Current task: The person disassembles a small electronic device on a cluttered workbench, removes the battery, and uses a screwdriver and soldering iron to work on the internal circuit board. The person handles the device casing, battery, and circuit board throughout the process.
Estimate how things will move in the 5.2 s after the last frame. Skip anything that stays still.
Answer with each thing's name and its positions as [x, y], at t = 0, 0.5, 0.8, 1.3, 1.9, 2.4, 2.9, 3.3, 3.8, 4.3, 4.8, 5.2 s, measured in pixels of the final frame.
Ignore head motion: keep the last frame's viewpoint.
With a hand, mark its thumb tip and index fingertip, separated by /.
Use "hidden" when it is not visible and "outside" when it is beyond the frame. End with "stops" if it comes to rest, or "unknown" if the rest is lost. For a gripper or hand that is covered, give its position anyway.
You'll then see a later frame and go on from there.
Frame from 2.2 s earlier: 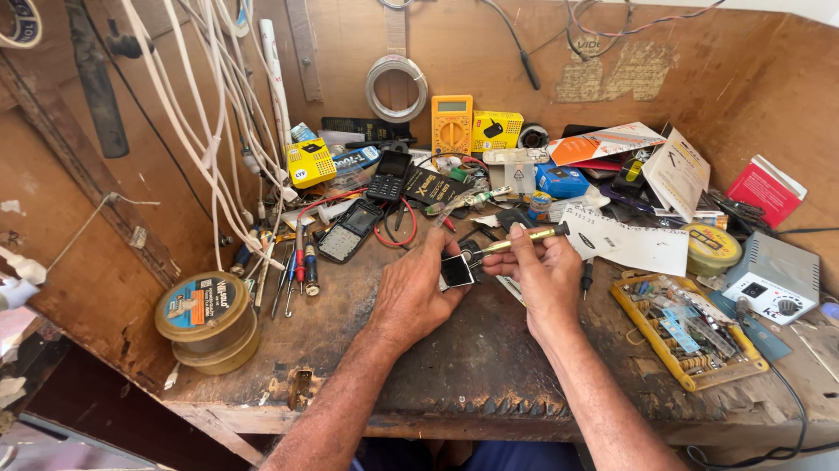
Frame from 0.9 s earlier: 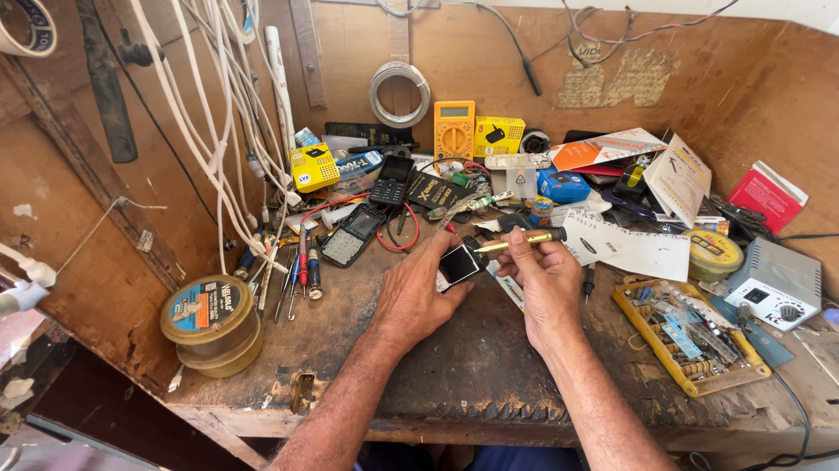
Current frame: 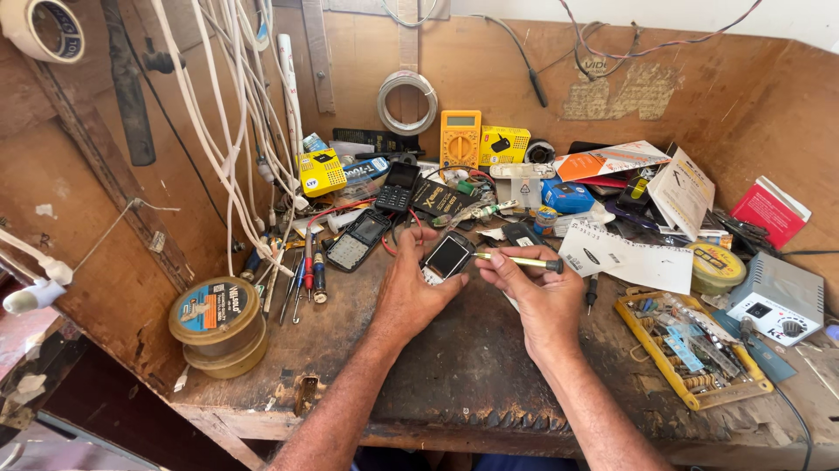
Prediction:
green phone circuit board with screen: [444, 260] [444, 259] [437, 253] [417, 258] [423, 270] [426, 267] [423, 264] [431, 263] [435, 264] [437, 265] [435, 280] [451, 280]
black plastic phone casing frame: [465, 249] [462, 248] [455, 245] [425, 253] [453, 258] [463, 255] [493, 248] [484, 252] [487, 250] [492, 249] [484, 259] [484, 245]
yellow-green precision screwdriver: [520, 260] [519, 255] [519, 249] [514, 257] [490, 278] [502, 275] [528, 267] [517, 267] [516, 266] [517, 264] [513, 260] [529, 278]
left hand: [464, 279]/[430, 235] [463, 289]/[445, 238] [459, 274]/[439, 228] [420, 236]/[432, 234] [435, 247]/[447, 238] [433, 248]/[443, 226] [428, 242]/[439, 217] [439, 251]/[453, 209] [447, 255]/[459, 210] [450, 255]/[463, 219] [444, 258]/[455, 244] [464, 263]/[464, 260]
right hand: [500, 258]/[500, 251] [506, 252]/[502, 245] [519, 245]/[509, 242] [506, 256]/[486, 272] [468, 275]/[476, 279] [481, 269]/[484, 278] [508, 262]/[512, 273] [499, 266]/[505, 272] [502, 262]/[509, 273] [506, 263]/[517, 267] [514, 270]/[519, 250] [511, 249]/[521, 242]

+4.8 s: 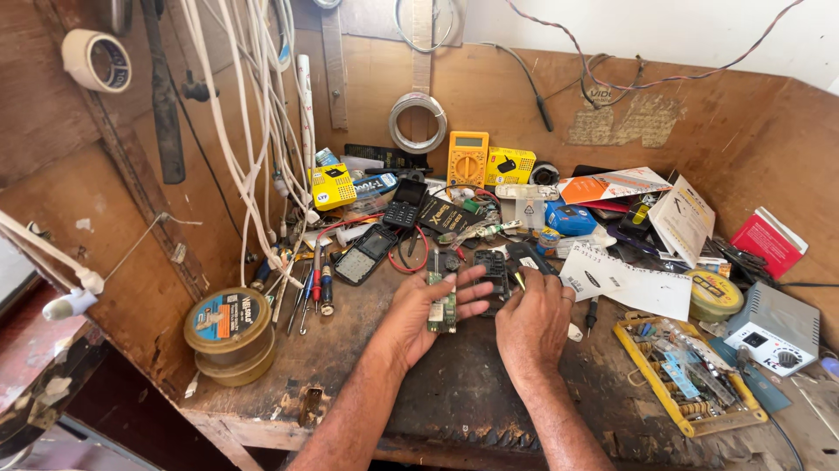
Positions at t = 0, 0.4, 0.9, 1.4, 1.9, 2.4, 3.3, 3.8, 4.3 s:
green phone circuit board with screen: [442, 296] [458, 296] [474, 308] [495, 292] [510, 286] [509, 288] [509, 287] [507, 287] [485, 308]
yellow-green precision screwdriver: [519, 280] [544, 292] hidden hidden hidden hidden hidden hidden hidden
left hand: [451, 275]/[463, 262] [471, 281]/[471, 278] [486, 305]/[488, 291] [468, 274]/[479, 277] [469, 282]/[477, 278] [469, 287]/[476, 280] [465, 282]/[478, 277] [469, 282]/[480, 277] [479, 303]/[483, 289]
right hand: [520, 289]/[525, 270] [518, 269]/[528, 263] [482, 284]/[488, 271] [509, 274]/[520, 268] [532, 272]/[539, 271] [529, 271]/[535, 270] [526, 272]/[536, 269] [520, 274]/[530, 269] [495, 282]/[499, 275]

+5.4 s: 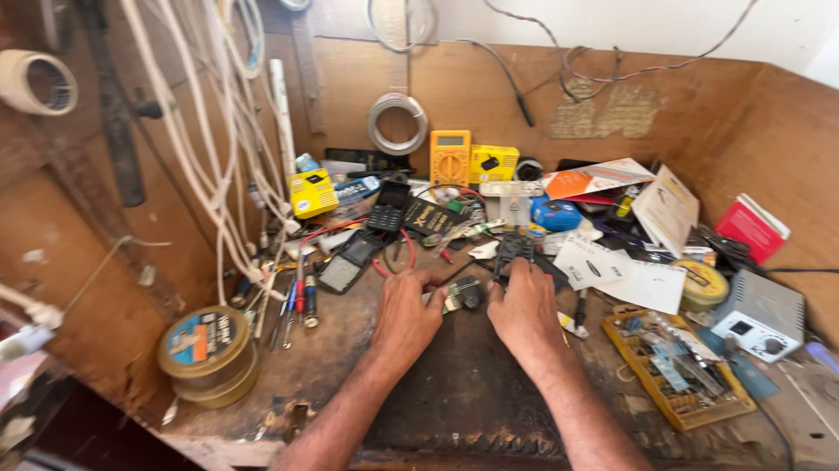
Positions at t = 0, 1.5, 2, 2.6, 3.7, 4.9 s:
green phone circuit board with screen: [455, 296] [437, 302] [437, 302] [437, 302] [437, 302] [440, 294]
purple-handled soldering iron: [822, 357] outside [540, 263] [507, 299] [521, 304] [515, 317]
left hand: [445, 288]/[440, 281] [692, 323]/[674, 286] [540, 261]/[551, 269] [515, 297]/[525, 312] [407, 318]/[401, 289] [428, 316]/[405, 290]
right hand: [493, 281]/[510, 270] outside [598, 337]/[609, 327] [540, 298]/[532, 284] [509, 303]/[505, 290] [506, 303]/[490, 299]

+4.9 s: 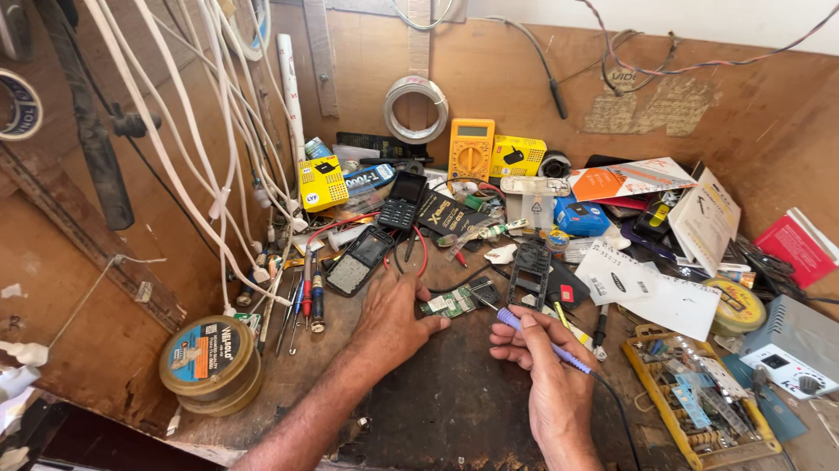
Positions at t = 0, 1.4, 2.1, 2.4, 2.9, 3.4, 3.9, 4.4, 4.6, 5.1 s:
green phone circuit board with screen: [459, 300] [461, 292] [459, 292] [460, 293] [459, 293] [459, 293] [459, 293] [458, 290] [453, 280] [452, 282]
purple-handled soldering iron: [540, 339] [501, 357] [495, 359] [492, 360] [493, 360] [491, 361] [492, 361] [494, 359] [496, 359] [492, 343]
left hand: [444, 322]/[421, 293] [427, 294]/[424, 285] [425, 296]/[422, 287] [425, 296]/[422, 288] [426, 297]/[423, 290] [426, 297]/[423, 289] [426, 297]/[423, 290] [424, 293]/[421, 285] [422, 284]/[417, 274] [420, 285]/[417, 277]
right hand: [530, 318]/[513, 310] [467, 341]/[472, 332] [463, 343]/[466, 331] [459, 344]/[464, 332] [460, 344]/[464, 332] [459, 345]/[465, 333] [459, 345]/[464, 333] [461, 342]/[467, 330] [465, 342]/[468, 327] [462, 328]/[465, 318]

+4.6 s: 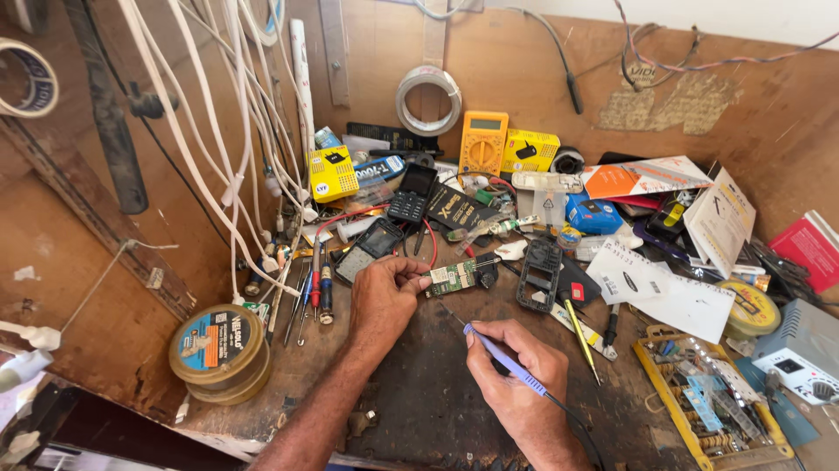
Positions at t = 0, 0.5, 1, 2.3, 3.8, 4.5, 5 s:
purple-handled soldering iron: [503, 358] [499, 341] [498, 342] [503, 342] [496, 343] stops

